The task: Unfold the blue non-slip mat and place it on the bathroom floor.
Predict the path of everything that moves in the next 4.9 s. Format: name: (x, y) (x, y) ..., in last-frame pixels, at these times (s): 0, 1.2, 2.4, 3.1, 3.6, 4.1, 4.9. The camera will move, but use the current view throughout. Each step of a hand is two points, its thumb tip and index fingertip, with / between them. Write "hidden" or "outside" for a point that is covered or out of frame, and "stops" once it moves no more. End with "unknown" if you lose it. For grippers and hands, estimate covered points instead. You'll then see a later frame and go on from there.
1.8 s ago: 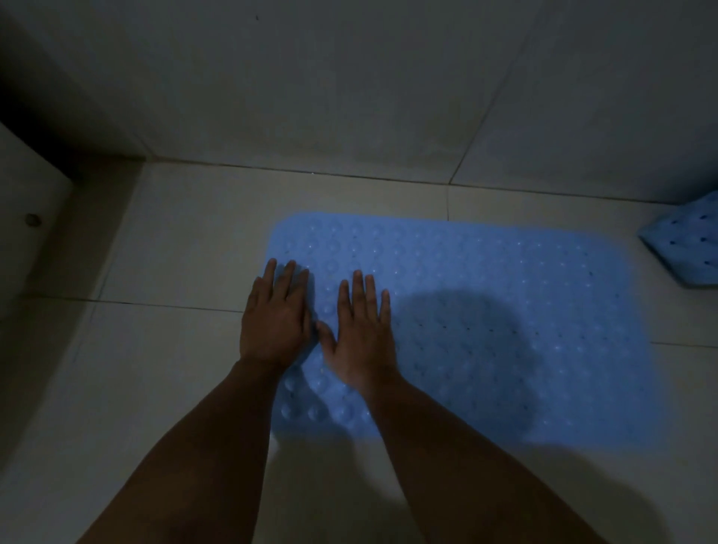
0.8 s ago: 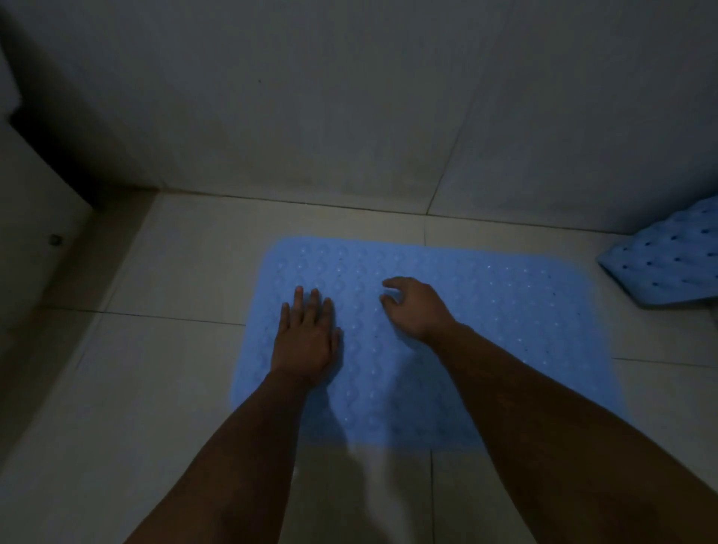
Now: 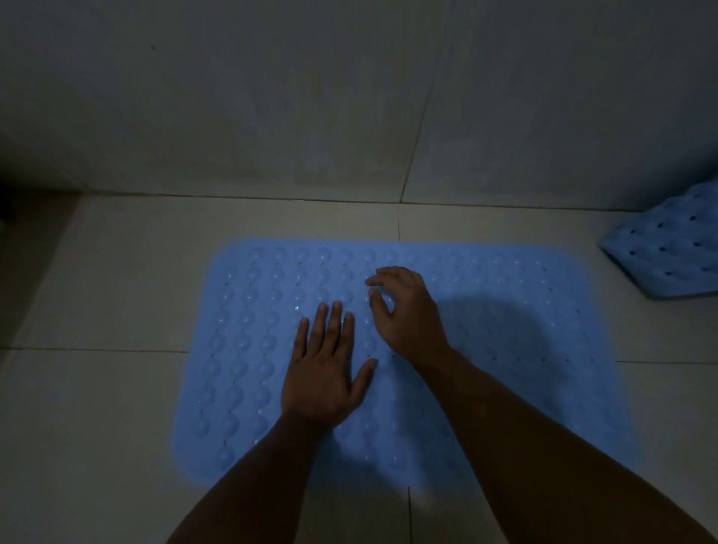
left hand: (372, 361)/(346, 314) (340, 327)/(331, 298) (489, 374)/(471, 323) (477, 331)/(463, 307) (457, 329)/(450, 296) (494, 324)/(482, 288) (577, 381)/(542, 332)
right hand: (377, 292)/(371, 282) (348, 372)/(384, 323) (516, 295)/(509, 289) (511, 320)/(507, 312) (472, 349)/(488, 310) (546, 280)/(528, 272) (623, 303)/(610, 308)

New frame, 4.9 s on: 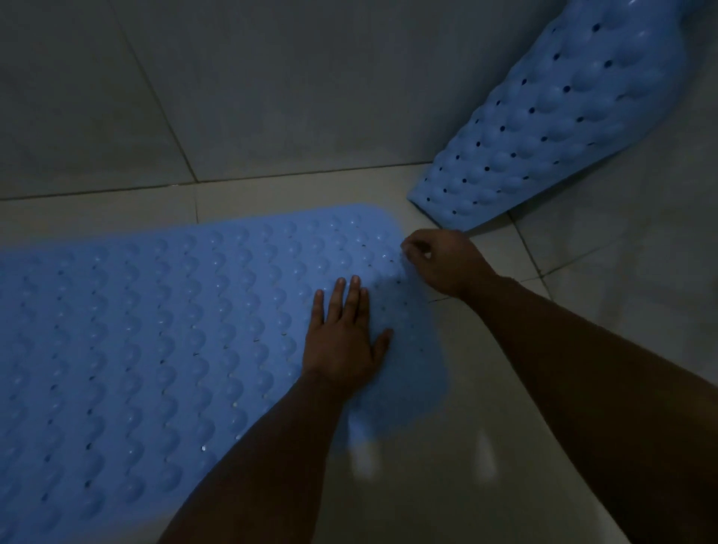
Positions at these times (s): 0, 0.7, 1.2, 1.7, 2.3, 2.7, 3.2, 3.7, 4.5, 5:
left hand: (386, 330)/(359, 291) (345, 303)/(341, 282) (338, 291)/(334, 273) (338, 306)/(330, 289) (344, 320)/(335, 293) (391, 362)/(366, 316) (397, 371)/(363, 317) (265, 338)/(256, 304) (232, 338)/(228, 308) (328, 396)/(297, 336)
right hand: (407, 246)/(404, 253) (358, 329)/(388, 284) (353, 322)/(381, 279) (367, 349)/(399, 304) (373, 333)/(396, 299) (395, 287)/(396, 289) (391, 290)/(394, 293) (295, 342)/(320, 306) (272, 347)/(310, 303) (285, 290)/(300, 270)

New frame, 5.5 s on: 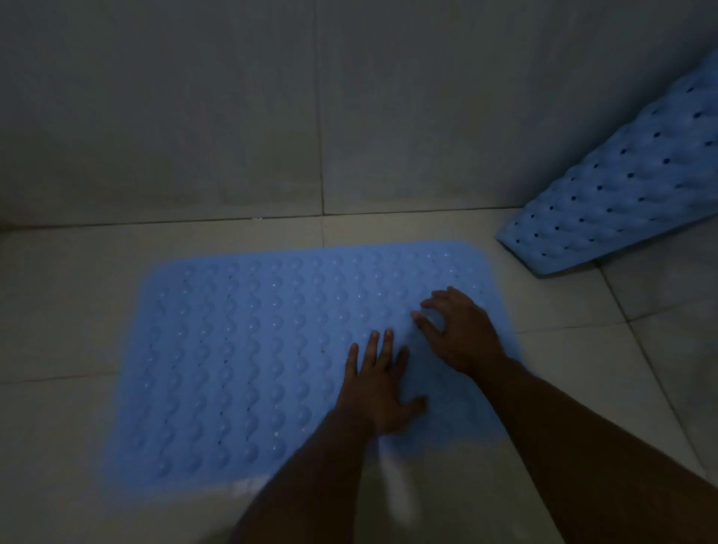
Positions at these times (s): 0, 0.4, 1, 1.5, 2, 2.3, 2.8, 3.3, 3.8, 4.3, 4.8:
left hand: (427, 396)/(405, 349) (328, 370)/(323, 342) (303, 359)/(295, 332) (346, 385)/(334, 348) (371, 407)/(345, 354) (337, 398)/(335, 355) (226, 391)/(226, 360) (210, 376)/(208, 345) (299, 395)/(276, 350) (296, 396)/(275, 350) (191, 373)/(187, 345)
right hand: (419, 315)/(426, 309) (344, 376)/(359, 345) (322, 400)/(356, 347) (360, 342)/(361, 329) (363, 336)/(366, 311) (375, 331)/(376, 318) (265, 409)/(289, 368) (264, 401)/(287, 361) (293, 340)/(294, 329) (309, 335)/(309, 321) (214, 381)/(226, 358)

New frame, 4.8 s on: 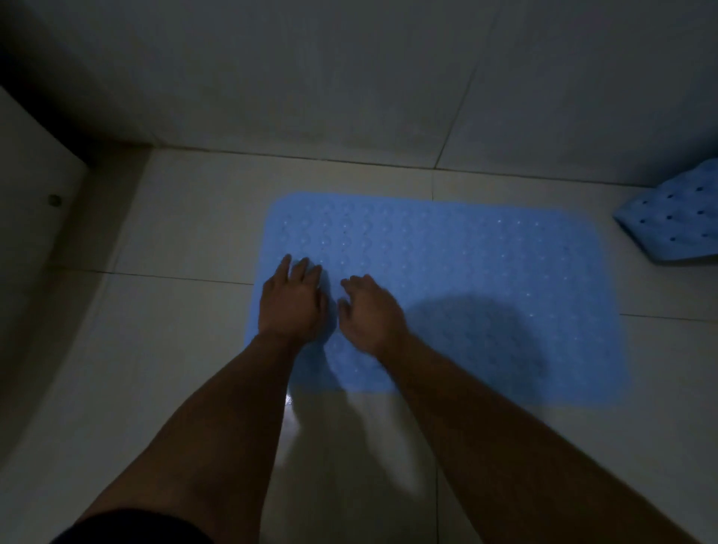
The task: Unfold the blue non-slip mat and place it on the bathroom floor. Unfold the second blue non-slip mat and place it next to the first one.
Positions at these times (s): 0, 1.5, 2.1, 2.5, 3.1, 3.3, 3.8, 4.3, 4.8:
blue non-slip bath mat: (679, 216) (679, 216) (679, 216) (679, 216) (679, 216) outside outside (652, 50) (540, 127)
left hand: (320, 294)/(313, 270) (356, 332)/(327, 284) (230, 296)/(223, 278) (214, 301)/(206, 285) (447, 150)/(445, 116) (620, 122)/(627, 72) outside (686, 17)/outside (393, 64)/(401, 49)
right hand: (341, 304)/(345, 287) (365, 269)/(367, 276) (261, 315)/(266, 287) (232, 356)/(259, 299) (577, 166)/(573, 152) outside outside outside (675, 99)/(680, 63)

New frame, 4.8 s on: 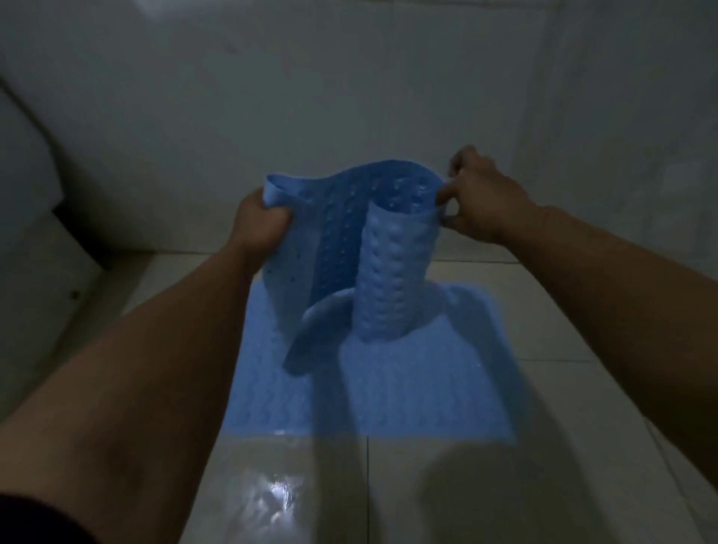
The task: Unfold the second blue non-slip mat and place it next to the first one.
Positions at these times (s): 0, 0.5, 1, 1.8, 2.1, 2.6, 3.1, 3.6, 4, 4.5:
blue non-slip bath mat: (342, 241) (367, 307) (308, 382) outside outside outside outside outside outside outside
left hand: (284, 214)/(294, 205) (234, 233)/(222, 217) (175, 305)/(170, 298) outside outside outside/(286, 515) outside/(290, 523) outside/(285, 511) outside/(281, 510) outside/(283, 510)
right hand: (439, 221)/(439, 204) (458, 254)/(462, 226) (455, 349)/(453, 336) outside outside outside/(429, 498) outside/(451, 536) outside/(446, 526) outside/(442, 525) outside/(439, 523)

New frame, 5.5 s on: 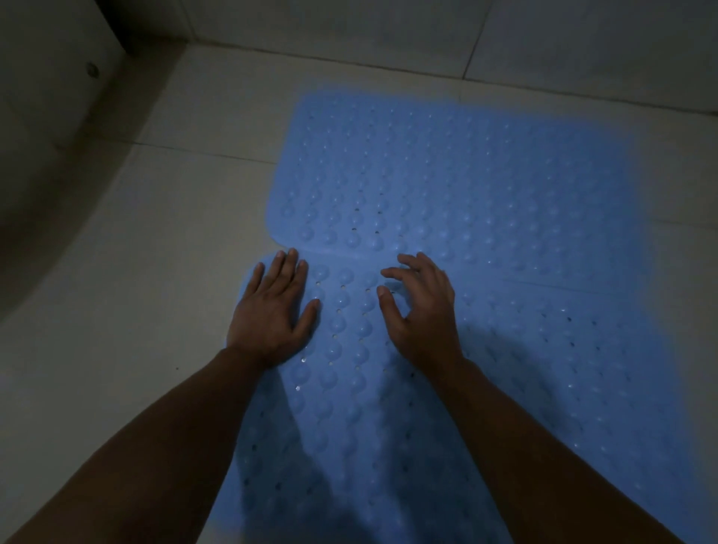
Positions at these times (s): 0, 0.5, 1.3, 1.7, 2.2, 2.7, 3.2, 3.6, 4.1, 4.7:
left hand: (314, 300)/(301, 261) (269, 280)/(274, 255) (255, 266)/(256, 235) (405, 307)/(390, 262) (425, 321)/(404, 273) (398, 291)/(393, 247) (390, 281)/(380, 245) (414, 270)/(403, 232) (525, 339)/(500, 292) (515, 313)/(505, 270)
right hand: (384, 289)/(385, 276) (303, 303)/(324, 266) (310, 270)/(332, 267) (430, 259)/(423, 247) (464, 268)/(457, 257) (422, 300)/(440, 269) (407, 309)/(441, 274) (471, 241)/(481, 223) (567, 271)/(558, 263) (541, 312)/(543, 289)

